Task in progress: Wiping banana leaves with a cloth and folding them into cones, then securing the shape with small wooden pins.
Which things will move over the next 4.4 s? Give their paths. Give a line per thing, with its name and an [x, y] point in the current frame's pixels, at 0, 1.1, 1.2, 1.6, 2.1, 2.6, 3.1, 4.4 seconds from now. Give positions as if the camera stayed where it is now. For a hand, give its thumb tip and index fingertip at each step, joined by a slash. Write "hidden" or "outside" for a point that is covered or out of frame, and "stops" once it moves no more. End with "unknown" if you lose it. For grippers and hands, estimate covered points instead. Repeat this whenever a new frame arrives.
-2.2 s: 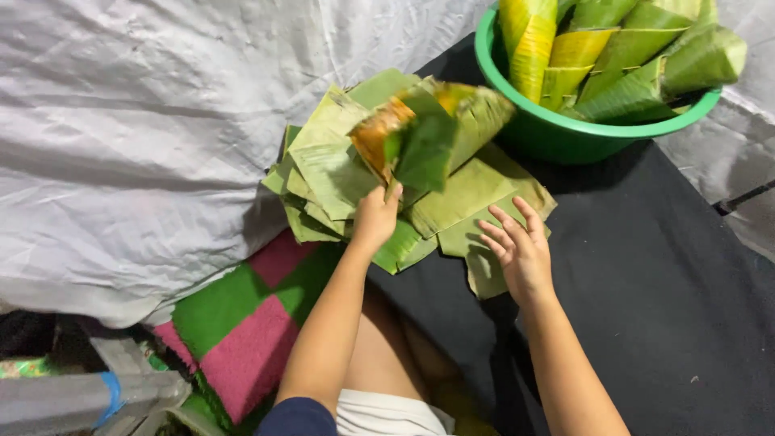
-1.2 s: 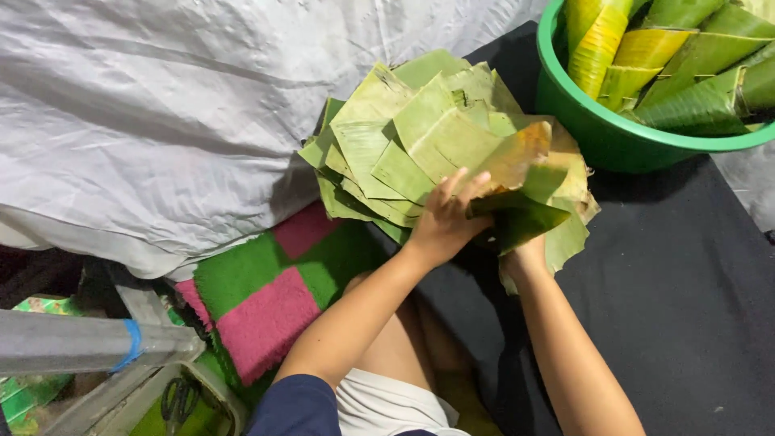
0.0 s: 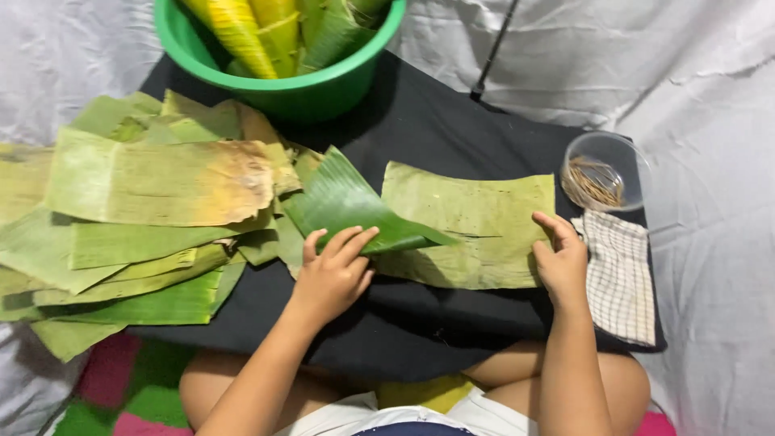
glossy green banana leaf piece: [345, 206] [354, 205] [379, 199] [430, 231] [429, 239] [424, 223] [433, 236] [435, 239]
olive banana leaf piece with dark slits: [470, 226] [498, 235] stops
white checkered cloth: [619, 276] [619, 276] [619, 276] [619, 276] [619, 276] [619, 276] [625, 263] [519, 232]
left hand: [370, 266]/[362, 264] [337, 200]/[316, 193] [363, 195]/[342, 182] [404, 213]/[394, 188] [402, 214]/[400, 195] [397, 218]/[402, 212] [398, 219]/[394, 195] [405, 232]/[401, 201]
right hand: [539, 252]/[535, 214] [411, 277]/[410, 275] [432, 277]/[422, 289] [451, 284]/[465, 266] [475, 279]/[480, 267] [405, 236]/[402, 202] [601, 267]/[615, 247] [511, 214]/[516, 193]

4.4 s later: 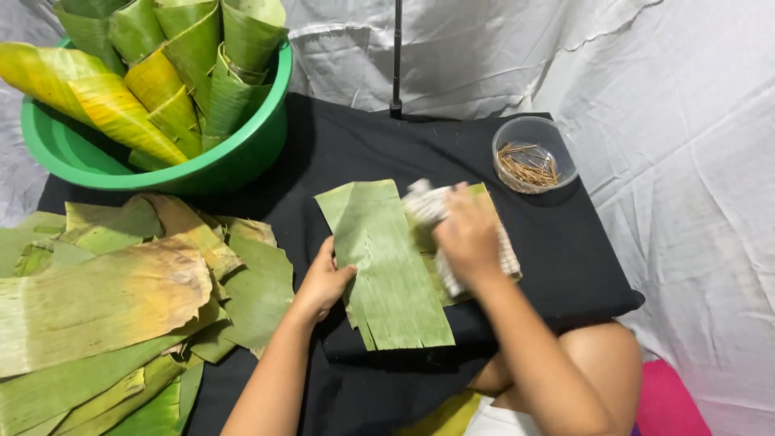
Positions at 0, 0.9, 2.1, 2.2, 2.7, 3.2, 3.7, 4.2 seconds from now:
glossy green banana leaf piece: [385, 266] [375, 261] [367, 250] [373, 259] [391, 270] [375, 267] [393, 259] [381, 269]
white checkered cloth: [458, 240] [517, 245] [516, 261] stops
left hand: [352, 269]/[340, 238] [341, 265]/[330, 229] [334, 243]/[322, 227] [335, 233]/[317, 226] [349, 254]/[317, 228] [358, 259]/[323, 229] [353, 259]/[332, 231] [353, 262]/[331, 219]
right hand: [447, 222]/[444, 201] [512, 233]/[524, 197] [402, 317]/[403, 320] [423, 290]/[422, 293] [424, 321]/[435, 292] [412, 321]/[423, 280] [425, 320]/[433, 274] [410, 328]/[421, 279]

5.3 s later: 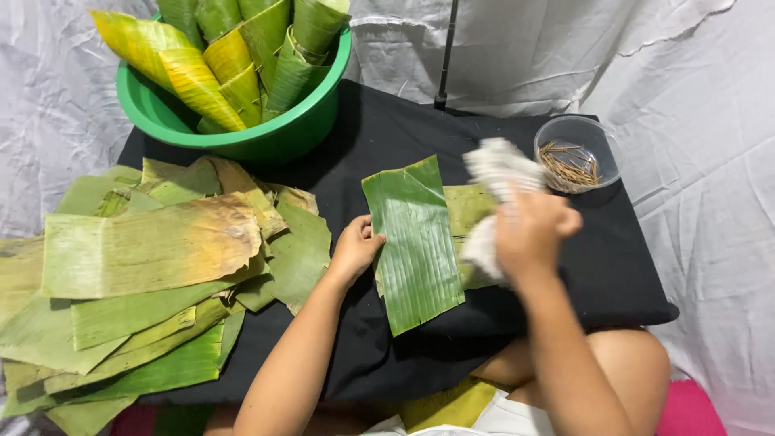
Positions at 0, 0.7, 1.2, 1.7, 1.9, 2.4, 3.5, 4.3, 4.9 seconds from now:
glossy green banana leaf piece: [414, 245] [421, 243] [421, 246] [435, 267] [435, 260] [422, 255] [414, 239] [465, 240] [469, 239]
olive banana leaf piece with dark slits: [463, 236] [463, 236] [463, 236] [463, 236] [463, 236] [484, 279] [474, 283] [408, 302] [410, 296]
white checkered cloth: [499, 203] [495, 221] [614, 253] stops
left hand: [383, 239]/[376, 220] [390, 244]/[386, 234] [400, 242]/[385, 212] [408, 292]/[422, 245] [400, 295]/[410, 249] [381, 287]/[386, 239] [371, 265]/[379, 235] [406, 222]/[410, 195] [394, 220]/[403, 209]
right hand: [500, 207]/[507, 201] [507, 220]/[499, 195] [486, 253]/[480, 229] [446, 239]/[445, 230] [443, 232]/[448, 234] [445, 239]/[451, 209] [394, 235]/[408, 248] [465, 210]/[464, 204] [495, 179]/[494, 197]

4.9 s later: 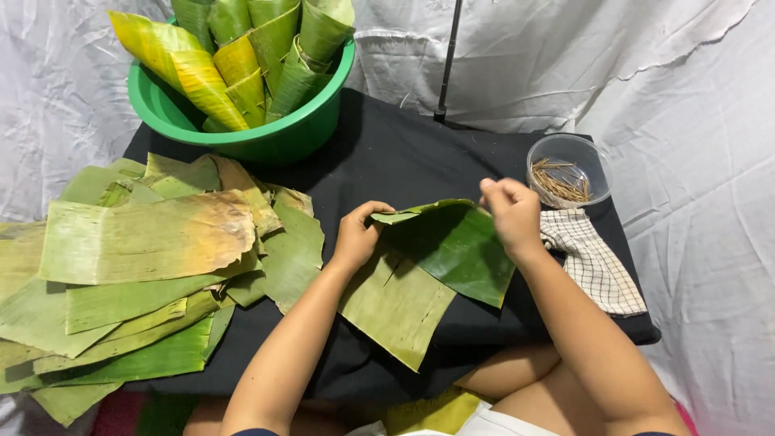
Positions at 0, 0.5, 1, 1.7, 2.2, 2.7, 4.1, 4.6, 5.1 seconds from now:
glossy green banana leaf piece: [458, 245] [453, 235] [466, 219] [478, 229] [474, 236] [468, 244] [445, 229] [446, 215] [452, 237]
olive banana leaf piece with dark slits: [397, 297] [402, 297] [425, 265] [437, 250] [426, 268] [423, 283] [423, 270] [427, 269] [421, 279]
left hand: [387, 222]/[396, 212] [380, 239]/[394, 205] [370, 233]/[363, 198] [408, 266]/[427, 213] [413, 310]/[415, 270] [408, 322]/[405, 310] [424, 296]/[403, 252] [422, 301]/[413, 283] [416, 296]/[397, 271]
right hand: [485, 187]/[483, 204] [431, 218]/[427, 216] [455, 239]/[455, 234] [450, 263]/[444, 267] [467, 288]/[469, 288] [468, 302]/[482, 297] [443, 210]/[437, 232] [446, 224]/[436, 235] [448, 277]/[432, 268]

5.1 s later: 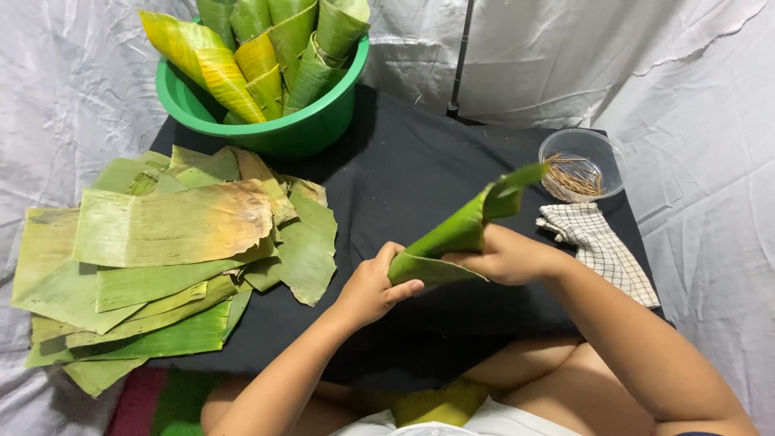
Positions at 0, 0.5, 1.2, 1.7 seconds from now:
glossy green banana leaf piece: [460, 228] [482, 253] [450, 243] [439, 246]
olive banana leaf piece with dark slits: [430, 269] [418, 288] [386, 254] [377, 253]
left hand: [424, 285]/[406, 262] [431, 316]/[427, 262] [385, 262]/[382, 230] [382, 265]/[371, 238]
right hand: [455, 266]/[440, 257] [481, 284]/[465, 265] [487, 263]/[482, 202] [490, 279]/[479, 273]

